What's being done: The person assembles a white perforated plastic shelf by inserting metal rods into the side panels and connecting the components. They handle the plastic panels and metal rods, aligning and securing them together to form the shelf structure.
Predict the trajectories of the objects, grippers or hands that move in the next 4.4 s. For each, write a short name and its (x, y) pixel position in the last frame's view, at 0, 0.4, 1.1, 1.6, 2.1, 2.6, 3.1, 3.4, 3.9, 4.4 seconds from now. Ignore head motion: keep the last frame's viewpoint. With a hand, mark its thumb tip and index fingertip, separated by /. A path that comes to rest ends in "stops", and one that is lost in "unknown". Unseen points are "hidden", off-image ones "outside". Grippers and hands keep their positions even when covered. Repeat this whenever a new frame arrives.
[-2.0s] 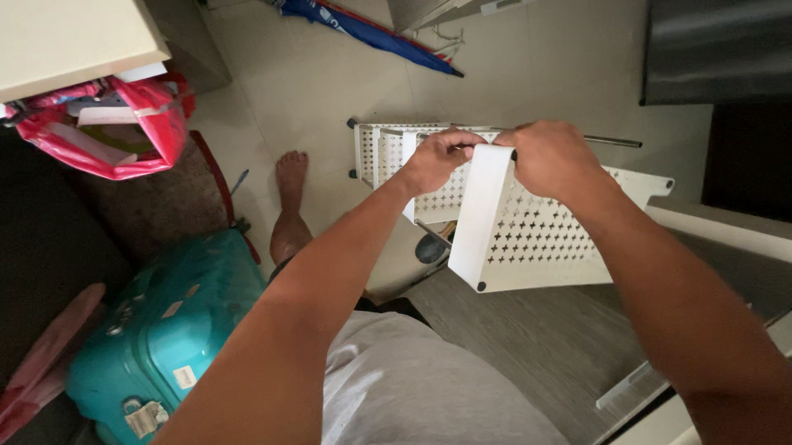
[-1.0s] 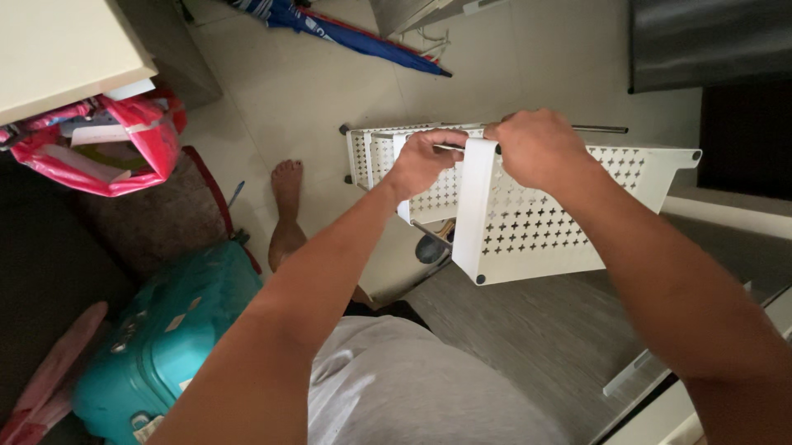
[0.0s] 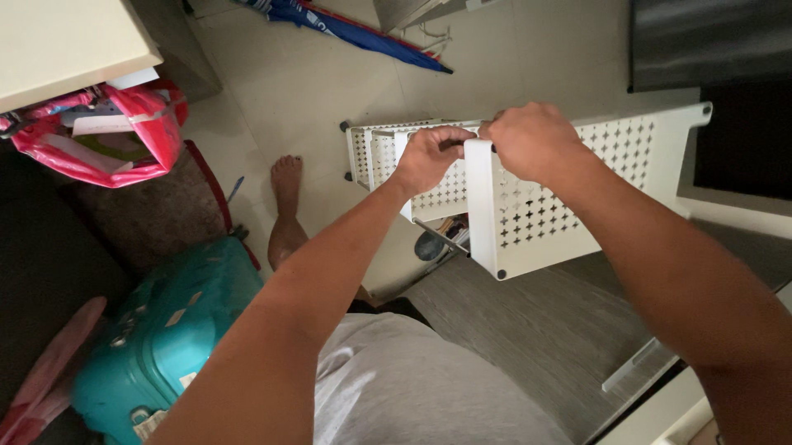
white perforated plastic tray: (572, 194) (571, 200) (570, 183) (572, 168) (576, 177) (569, 184) (542, 137) (518, 101) (497, 107) (551, 121)
white tiered shelf rack with metal rods: (402, 171) (405, 169) (418, 182) (431, 173) (424, 176) (422, 174) (430, 145) (475, 189) (459, 180) (594, 196)
left hand: (466, 151)/(474, 143) (463, 154)/(472, 137) (461, 263)/(463, 237) (445, 240)/(453, 221) (452, 248)/(460, 231) (450, 248)/(459, 223) (436, 177)/(429, 169) (411, 121)/(402, 112) (589, 250)/(631, 219) (579, 217)/(582, 208)
right hand: (510, 144)/(491, 141) (509, 146)/(493, 140) (507, 259)/(506, 268) (487, 236)/(461, 231) (500, 243)/(472, 233) (494, 245)/(472, 229) (516, 234)/(506, 220) (553, 227)/(567, 209) (540, 201)/(541, 188) (552, 212)/(548, 203)

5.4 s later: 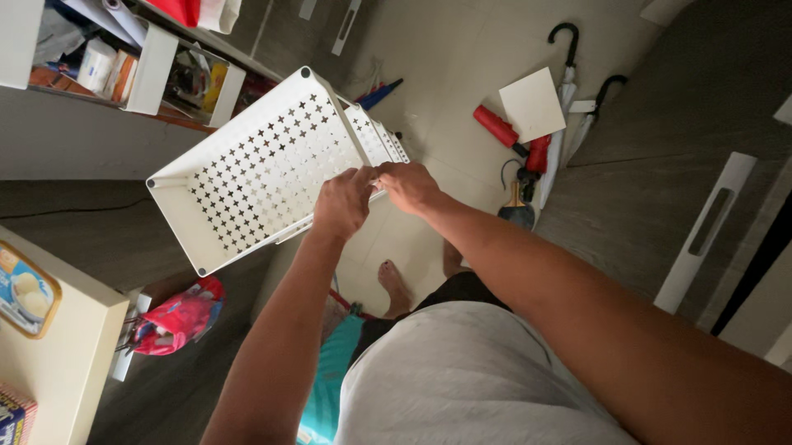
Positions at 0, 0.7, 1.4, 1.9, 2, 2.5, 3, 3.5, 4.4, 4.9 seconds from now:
white perforated plastic tray: (257, 173) (245, 208) (226, 201) (220, 191) (224, 192) (208, 196) (187, 192) (200, 182) (190, 171) (209, 165)
white tiered shelf rack with metal rods: (374, 146) (366, 184) (356, 207) (332, 168) (338, 168) (323, 220) (264, 233) (216, 245) (223, 230) hidden
left hand: (372, 186)/(374, 174) (363, 254)/(344, 216) (338, 182)/(331, 173) (341, 183)/(327, 161) (346, 184)/(334, 166) (249, 217)/(212, 198) (230, 227)/(213, 206) (137, 203)/(114, 187) (124, 188)/(64, 151) (95, 107)/(100, 105)
right hand: (384, 182)/(379, 178) (379, 177)/(370, 142) (342, 196)/(335, 181) (349, 199)/(341, 189) (354, 201)/(343, 188) (265, 152)/(259, 97) (258, 159)/(243, 105) (244, 262)/(237, 212) (257, 128)/(258, 70) (224, 19)/outside

